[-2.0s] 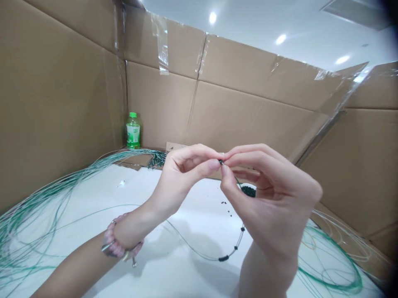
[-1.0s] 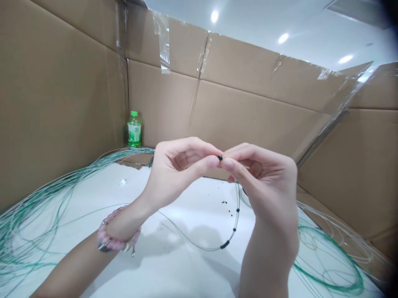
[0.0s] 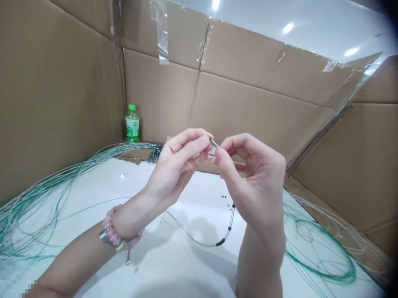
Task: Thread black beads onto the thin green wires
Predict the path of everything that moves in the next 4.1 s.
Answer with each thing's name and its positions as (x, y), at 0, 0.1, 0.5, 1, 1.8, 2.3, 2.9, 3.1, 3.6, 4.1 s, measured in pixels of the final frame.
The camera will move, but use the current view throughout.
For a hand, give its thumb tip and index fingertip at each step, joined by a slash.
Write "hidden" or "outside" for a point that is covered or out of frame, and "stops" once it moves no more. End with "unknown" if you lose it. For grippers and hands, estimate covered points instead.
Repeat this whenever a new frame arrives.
green and white wire pair strung with black beads: (220, 243) (220, 239) (217, 241) (218, 240) (218, 239) (217, 240) (219, 232) (218, 236) (220, 232) (233, 238)
small black bead: (210, 140) (209, 137) (206, 135) (208, 137) (208, 137) (209, 137) (212, 140) (210, 141) (221, 163) (231, 181)
left hand: (213, 137)/(212, 144) (210, 134)/(210, 142) (206, 131)/(207, 143) (211, 133)/(211, 141) (210, 135)/(210, 142) (210, 135)/(213, 142) (210, 139)/(216, 139) (208, 138)/(214, 142) (209, 137)/(208, 145) (221, 144)/(221, 151)
right hand: (214, 154)/(218, 158) (215, 150)/(218, 156) (213, 148)/(215, 155) (214, 149)/(215, 154) (214, 150)/(216, 154) (215, 149)/(217, 155) (213, 145)/(217, 155) (210, 147)/(212, 150) (211, 170)/(212, 168) (221, 153)/(221, 160)

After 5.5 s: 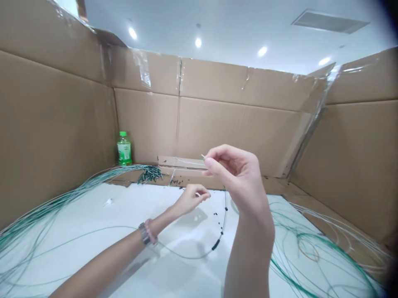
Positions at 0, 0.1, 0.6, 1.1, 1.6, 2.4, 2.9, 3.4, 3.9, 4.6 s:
green and white wire pair strung with black beads: (216, 245) (208, 245) (162, 254) (159, 254) (163, 260) (152, 261) (147, 264) (148, 264) (151, 264) (159, 261)
small black bead: hidden (195, 174) (151, 161) (155, 166) (157, 170) (161, 157) (161, 158) (162, 158) (162, 158) (166, 160)
left hand: (210, 183)/(209, 188) (198, 174)/(197, 182) (149, 156)/(158, 162) (156, 160)/(160, 167) (160, 165)/(161, 166) (161, 156)/(161, 158) (161, 157)/(160, 158) (161, 157)/(161, 159) (164, 158)/(165, 159) (165, 160)/(168, 163)
right hand: (206, 161)/(206, 167) (199, 159)/(199, 165) (160, 169)/(155, 172) (163, 175)/(156, 174) (165, 178)/(158, 179) (169, 166)/(162, 173) (169, 166)/(163, 174) (171, 165)/(163, 172) (173, 166)/(166, 173) (168, 165)/(163, 165)

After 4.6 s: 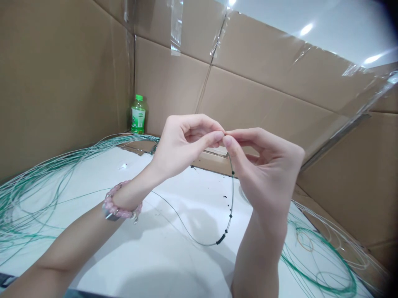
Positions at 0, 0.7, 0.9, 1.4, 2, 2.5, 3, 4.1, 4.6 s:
green and white wire pair strung with black beads: (221, 239) (231, 239) (249, 235) (281, 237) (249, 245) (233, 275) (236, 265) (231, 259) (229, 257)
small black bead: (225, 134) (243, 171) (266, 173) (290, 187) hidden hidden hidden hidden hidden
left hand: (223, 134)/(224, 139) (229, 139)/(226, 142) (227, 173)/(223, 173) unknown
right hand: (227, 142)/(223, 139) (233, 148)/(232, 154) (259, 144)/(261, 151) (268, 156)/(274, 167) (238, 149)/(236, 155) (225, 164)/(228, 163) (222, 164)/(226, 161) (226, 160)/(219, 162) (224, 158)/(222, 164)

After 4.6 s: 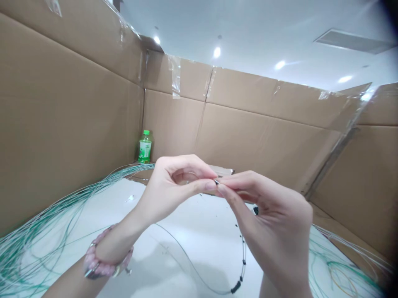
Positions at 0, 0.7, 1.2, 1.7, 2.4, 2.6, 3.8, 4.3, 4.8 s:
green and white wire pair strung with black beads: (236, 287) (218, 296) (221, 290) (222, 290) (225, 284) (227, 287) (292, 276) (294, 261) (265, 283)
small black bead: (216, 183) (216, 173) (217, 172) (217, 174) (215, 172) (223, 176) (289, 207) (298, 201) hidden
left hand: (220, 182)/(219, 181) (213, 170)/(214, 173) (215, 171)/(217, 177) (217, 174)/(218, 177) (212, 172)/(214, 177) (212, 174)/(212, 180) unknown
right hand: (222, 188)/(220, 194) (224, 180)/(221, 186) (226, 181)/(221, 187) (226, 180)/(219, 189) (219, 177)/(213, 177) (217, 179)/(215, 182) (271, 174)/(284, 182) (283, 170)/(284, 177) (245, 177)/(246, 185)

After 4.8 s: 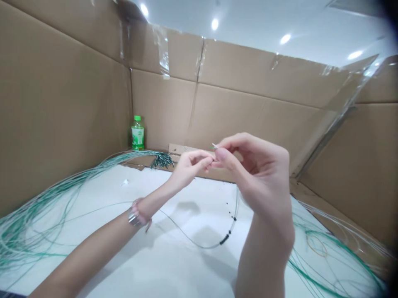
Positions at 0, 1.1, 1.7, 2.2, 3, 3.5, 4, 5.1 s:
green and white wire pair strung with black beads: (225, 239) (214, 249) (195, 250) (195, 240) (200, 248) (201, 239) (195, 240) (226, 231)
small black bead: hidden (190, 152) (190, 151) (190, 147) (196, 152) (195, 154) (194, 152) (241, 177)
right hand: (219, 151)/(217, 158) (199, 173)/(191, 173) (194, 161)/(187, 166) (194, 152)/(189, 151) (206, 163)/(196, 167) (207, 160)/(197, 162) (201, 159)/(192, 160) (236, 152)/(234, 156)

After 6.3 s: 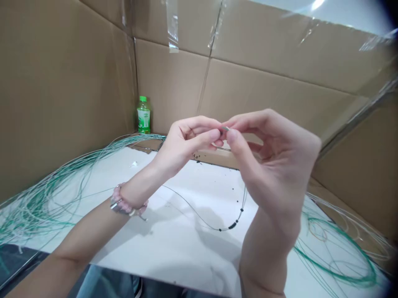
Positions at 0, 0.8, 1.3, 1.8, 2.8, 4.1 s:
green and white wire pair strung with black beads: (233, 225) (217, 230) (216, 232) (219, 232) (216, 226) (216, 223)
small black bead: (221, 132) (214, 136) (215, 137) (215, 140) (214, 139) hidden
left hand: (222, 132)/(223, 130) (212, 141)/(211, 126) (212, 144)/(213, 124) (209, 145)/(219, 130) (211, 144)/(214, 139) (208, 146)/(212, 153)
right hand: (235, 135)/(232, 138) (221, 152)/(221, 147) (221, 156)/(220, 149) (224, 156)/(219, 151) (223, 152)/(217, 142) (225, 151)/(219, 151)

